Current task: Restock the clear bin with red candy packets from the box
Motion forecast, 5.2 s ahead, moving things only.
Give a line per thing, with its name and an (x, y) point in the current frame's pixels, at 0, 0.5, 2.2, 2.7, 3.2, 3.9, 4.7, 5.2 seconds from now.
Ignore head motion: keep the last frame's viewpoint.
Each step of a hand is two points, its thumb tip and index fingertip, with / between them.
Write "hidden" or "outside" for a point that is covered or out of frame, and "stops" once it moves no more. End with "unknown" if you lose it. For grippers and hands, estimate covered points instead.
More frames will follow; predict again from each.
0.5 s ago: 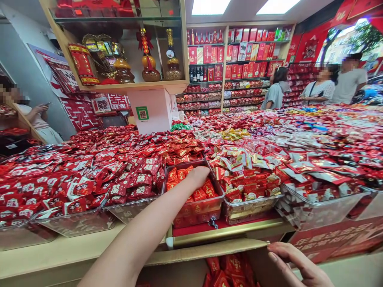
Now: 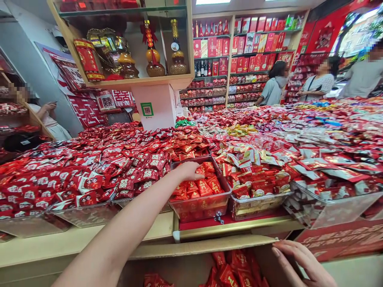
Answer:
red candy packet with gold characters: hidden hidden hidden hidden hidden hidden (213, 257) (216, 215)
left hand: (202, 172)/(201, 167) (206, 172)/(206, 165) (211, 171)/(211, 163) (206, 193)/(207, 182) (205, 189)/(205, 185) (188, 257)/(198, 249) (217, 275)/(212, 229) (218, 224)/(212, 192)

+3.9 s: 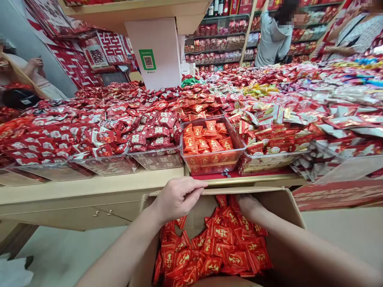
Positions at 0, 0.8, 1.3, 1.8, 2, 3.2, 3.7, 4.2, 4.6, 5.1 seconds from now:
red candy packet with gold characters: hidden (223, 193) (228, 163) (222, 126) (221, 128) hidden hidden hidden hidden hidden
red candy packet with gold characters: hidden hidden hidden hidden hidden hidden hidden hidden (174, 222) (197, 215)
left hand: (202, 192)/(210, 187) (227, 204)/(223, 174) (230, 170)/(226, 143) (227, 131)/(220, 121) (227, 135)/(223, 134) (217, 127)/(217, 124) (214, 218)/(223, 216) (140, 195)/(140, 191) (139, 199)/(140, 194) (187, 216)/(185, 190)
right hand: (241, 210)/(234, 201) (229, 182)/(231, 195) (267, 177)/(265, 184) (277, 208)/(272, 212) (277, 207)/(272, 212) unknown

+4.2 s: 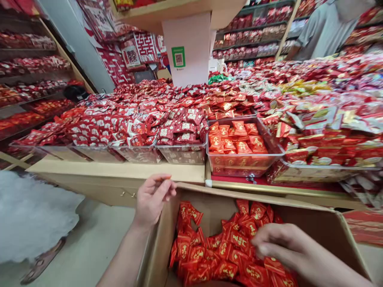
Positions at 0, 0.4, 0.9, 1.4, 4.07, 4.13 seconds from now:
red candy packet with gold characters: hidden (191, 216) (223, 214) (228, 184) hidden hidden
left hand: (169, 184)/(169, 180) (168, 187)/(168, 183) (214, 213)/(212, 186) (236, 176)/(228, 170) (212, 171)/(214, 171) (211, 170)/(214, 171)
right hand: (259, 242)/(261, 250) (195, 220)/(197, 211) (225, 231)/(226, 229) (248, 204)/(231, 195) (189, 216)/(191, 219) (185, 215)/(186, 215)

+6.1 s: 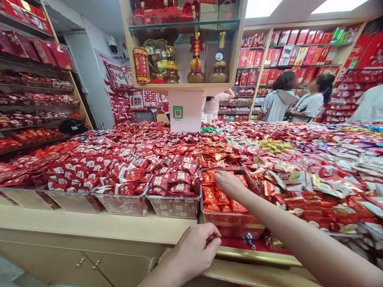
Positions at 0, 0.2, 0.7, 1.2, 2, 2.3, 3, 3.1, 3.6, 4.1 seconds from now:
left hand: (218, 241)/(221, 246) (218, 229)/(222, 232) (221, 183)/(219, 177) (220, 184)/(218, 179) (228, 187)/(225, 181) (229, 188)/(227, 184) (229, 201)/(226, 197) (229, 192)/(232, 188) (233, 188)/(234, 182) (216, 195)/(215, 190)
right hand: (219, 180)/(216, 181) (219, 185)/(218, 180) (224, 185)/(223, 182) (225, 182)/(225, 182) (229, 183)/(229, 176) (232, 180)/(229, 172) (244, 178)/(243, 180) (242, 177)/(241, 181) (237, 186)/(238, 190) (221, 203)/(221, 197)

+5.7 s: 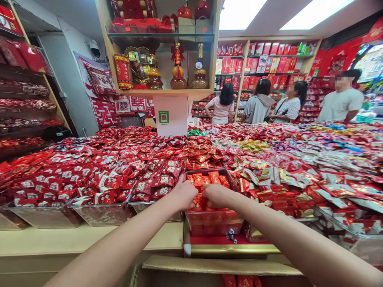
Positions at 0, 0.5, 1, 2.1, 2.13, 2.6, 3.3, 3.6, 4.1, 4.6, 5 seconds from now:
red candy packet with gold characters: hidden hidden hidden outside outside (244, 237) (236, 242) (236, 242) (232, 236) (219, 226) (223, 183)
red candy packet with gold characters: hidden hidden hidden hidden hidden (227, 240) (210, 245) (217, 245) (213, 245) (206, 242) (210, 254)
left hand: (197, 206)/(193, 200) (198, 205)/(195, 205) (193, 206)/(200, 200) (168, 282)/(179, 269) (173, 285)/(183, 270) (253, 257)/(246, 219) (230, 238)/(230, 229) (246, 256)/(234, 242) (234, 240)/(232, 236) (222, 230)/(221, 228) (219, 230)/(220, 231)
right hand: (210, 202)/(207, 202) (210, 208)/(205, 208) (213, 200)/(210, 201) outside outside (245, 233)/(241, 222) (256, 252)/(237, 221) (243, 226)/(248, 234) (233, 226)/(233, 224) (225, 250)/(216, 229) (224, 178)/(224, 180)

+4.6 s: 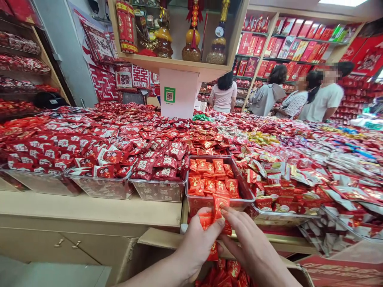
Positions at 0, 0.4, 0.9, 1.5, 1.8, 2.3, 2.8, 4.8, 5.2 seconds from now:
red candy packet with gold characters: (221, 212) (228, 170) hidden hidden hidden hidden hidden hidden hidden
red candy packet with gold characters: (207, 226) (210, 237) (210, 235) (210, 243) (205, 235) (223, 230) (222, 219) hidden hidden
left hand: (226, 216)/(223, 214) (223, 216)/(221, 217) (226, 221)/(225, 223) (215, 210)/(222, 218) (192, 196)/(216, 199) (221, 217)/(217, 204) (218, 210)/(207, 196) (227, 231)/(228, 220) (226, 223)/(226, 221)
right hand: (225, 234)/(219, 215) (231, 165)/(229, 168) (229, 165)/(227, 168) (230, 168)/(230, 172) (215, 210)/(210, 209) (239, 230)/(234, 224) (234, 228)/(240, 225) unknown

